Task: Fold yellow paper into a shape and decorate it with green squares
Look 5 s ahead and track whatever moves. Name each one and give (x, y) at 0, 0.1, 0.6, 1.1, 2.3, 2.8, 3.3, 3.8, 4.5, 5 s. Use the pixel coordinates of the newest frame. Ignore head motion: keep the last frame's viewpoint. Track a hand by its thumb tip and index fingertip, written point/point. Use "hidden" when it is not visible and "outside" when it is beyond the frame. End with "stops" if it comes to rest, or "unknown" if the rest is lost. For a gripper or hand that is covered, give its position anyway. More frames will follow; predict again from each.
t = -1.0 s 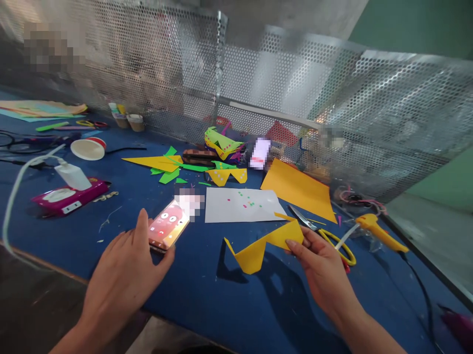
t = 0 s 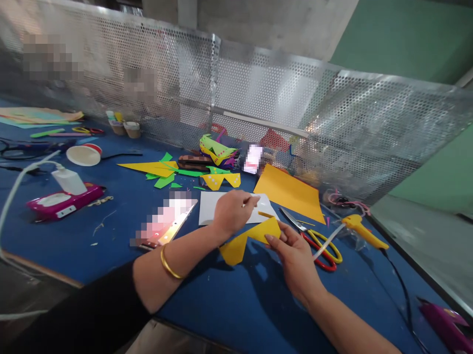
yellow paper glasses cutout: (250, 239) (253, 235) (263, 232) (226, 188) (244, 207) (240, 204) (241, 205) (242, 205) (246, 208) (252, 213)
left hand: (258, 195)/(255, 207) (266, 203)/(262, 220) (272, 229)/(270, 235) (235, 175)/(236, 173) (249, 199)/(255, 198) (247, 193)/(250, 193) (248, 194)/(251, 194) (248, 197)/(252, 195) (249, 200)/(254, 198) (253, 210)/(256, 202)
right hand: (266, 232)/(268, 218) (269, 233)/(271, 220) (271, 234)/(273, 219) (268, 214)/(262, 213) (255, 208)/(255, 210) (256, 207)/(257, 209) (255, 208)/(254, 208) (255, 207)/(254, 208) (257, 204)/(259, 199) (274, 197)/(278, 189)

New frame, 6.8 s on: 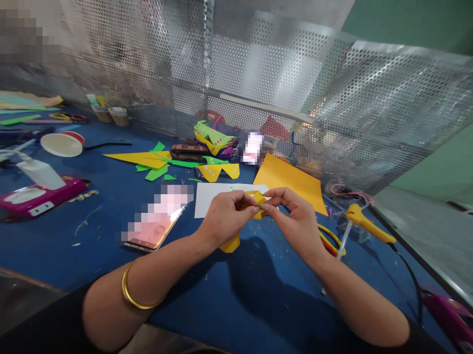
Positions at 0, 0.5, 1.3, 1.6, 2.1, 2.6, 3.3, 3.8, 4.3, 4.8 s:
yellow paper glasses cutout: (251, 210) (252, 213) (253, 212) (253, 212) (252, 214) (252, 216) (253, 216) (253, 218) (249, 213) (243, 219)
small green paper square: hidden hidden hidden hidden hidden hidden (262, 200) (262, 201) (257, 195) (252, 184)
left hand: (259, 209)/(258, 210) (258, 207)/(257, 210) (258, 205)/(256, 208) (255, 207)/(254, 206) (258, 206)/(260, 203) (260, 208)/(260, 206) (260, 208)/(260, 205) (260, 209)/(261, 206) (258, 201)/(255, 198) (260, 197)/(253, 206)
right hand: (262, 204)/(264, 197) (262, 204)/(264, 200) (262, 203)/(263, 208) (269, 197)/(270, 204) (266, 199)/(267, 205) (265, 201)/(267, 205) (265, 198)/(267, 202) (264, 201)/(266, 203) (261, 201)/(266, 192) (256, 208)/(260, 197)

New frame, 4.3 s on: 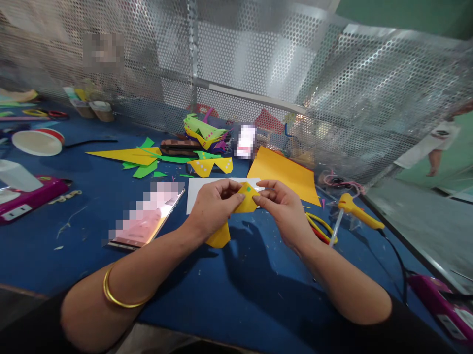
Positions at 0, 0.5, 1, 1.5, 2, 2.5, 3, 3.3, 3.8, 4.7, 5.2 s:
yellow paper glasses cutout: (241, 207) (234, 213) (234, 212) (221, 177) (216, 173) (225, 189) (242, 207) stops
yellow hot glue gun: (356, 210) (356, 210) (356, 210) (356, 210) (356, 210) (356, 210) (350, 207) (350, 207) (356, 186) (299, 229) (300, 227)
small green paper square: (248, 189) (242, 177) (236, 165) (229, 152) (221, 149) (234, 162) (254, 183) (253, 184) (251, 180) (256, 184) (256, 185)
left hand: (249, 195)/(246, 192) (251, 190)/(244, 200) (251, 192)/(243, 202) (231, 170)/(230, 173) (226, 165)/(225, 168) (238, 178)/(238, 179) (251, 201)/(257, 199) (251, 201)/(256, 201) (250, 197)/(252, 195) (255, 200)/(254, 201) (256, 201)/(255, 199)
right hand: (252, 195)/(258, 185) (247, 201)/(252, 190) (246, 202)/(251, 192) (266, 183)/(267, 179) (244, 188)/(240, 189) (313, 193)/(303, 185) (358, 217)/(350, 216) (357, 215)/(350, 212) (332, 192)/(327, 195) (282, 234)/(285, 234) (283, 234)/(286, 237)

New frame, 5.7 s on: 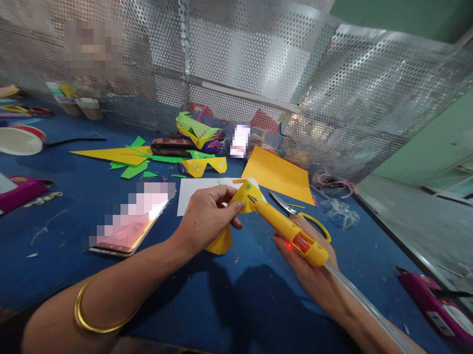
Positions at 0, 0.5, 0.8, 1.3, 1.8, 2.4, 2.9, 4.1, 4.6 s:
yellow hot glue gun: (290, 231) (289, 231) (289, 231) (290, 232) (290, 231) (290, 231) (290, 231) (292, 232) (312, 213)
right hand: (275, 236)/(280, 241) (274, 234)/(283, 242) (275, 235)/(286, 246) (275, 236)/(286, 247) (274, 236)/(285, 244) (274, 236)/(287, 247) (275, 236)/(284, 243) (276, 236)/(284, 246) (293, 219)/(292, 232)

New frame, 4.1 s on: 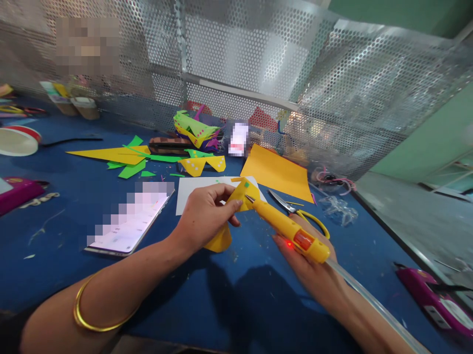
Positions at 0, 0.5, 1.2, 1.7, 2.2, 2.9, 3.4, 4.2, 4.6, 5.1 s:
yellow paper glasses cutout: (233, 208) (232, 209) (220, 194) (212, 187) (199, 176) (204, 182) (212, 193) (225, 203) stops
yellow hot glue gun: (290, 230) (310, 210) (347, 203) (342, 203) (351, 209) stops
small green paper square: (246, 184) (245, 184) (231, 163) (221, 153) (201, 139) (209, 147) (223, 159) (236, 176) stops
left hand: (247, 200)/(246, 201) (245, 200)/(246, 198) (236, 181)/(232, 181) (226, 171)/(224, 169) (209, 158)/(207, 157) (217, 168)/(215, 165) (223, 176)/(225, 175) (235, 193)/(233, 193) (240, 195)/(239, 198) (240, 191)/(237, 196)
right hand: (275, 234)/(283, 243) (291, 217)/(291, 230) (339, 205)/(345, 211) (342, 195)/(338, 195) (235, 191)/(232, 191) (233, 192)/(232, 194) (246, 179)/(247, 183) (246, 187)/(247, 189) (242, 190)/(242, 193) (249, 183)/(250, 185)

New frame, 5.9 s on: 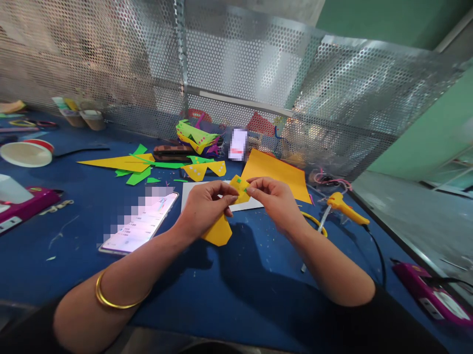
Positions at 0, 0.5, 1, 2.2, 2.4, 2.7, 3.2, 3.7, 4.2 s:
small green paper square: (245, 190) hidden hidden (240, 195) stops
right hand: (247, 189)/(249, 193) (242, 193)/(245, 197) (243, 194)/(245, 198) (239, 193)/(246, 187) stops

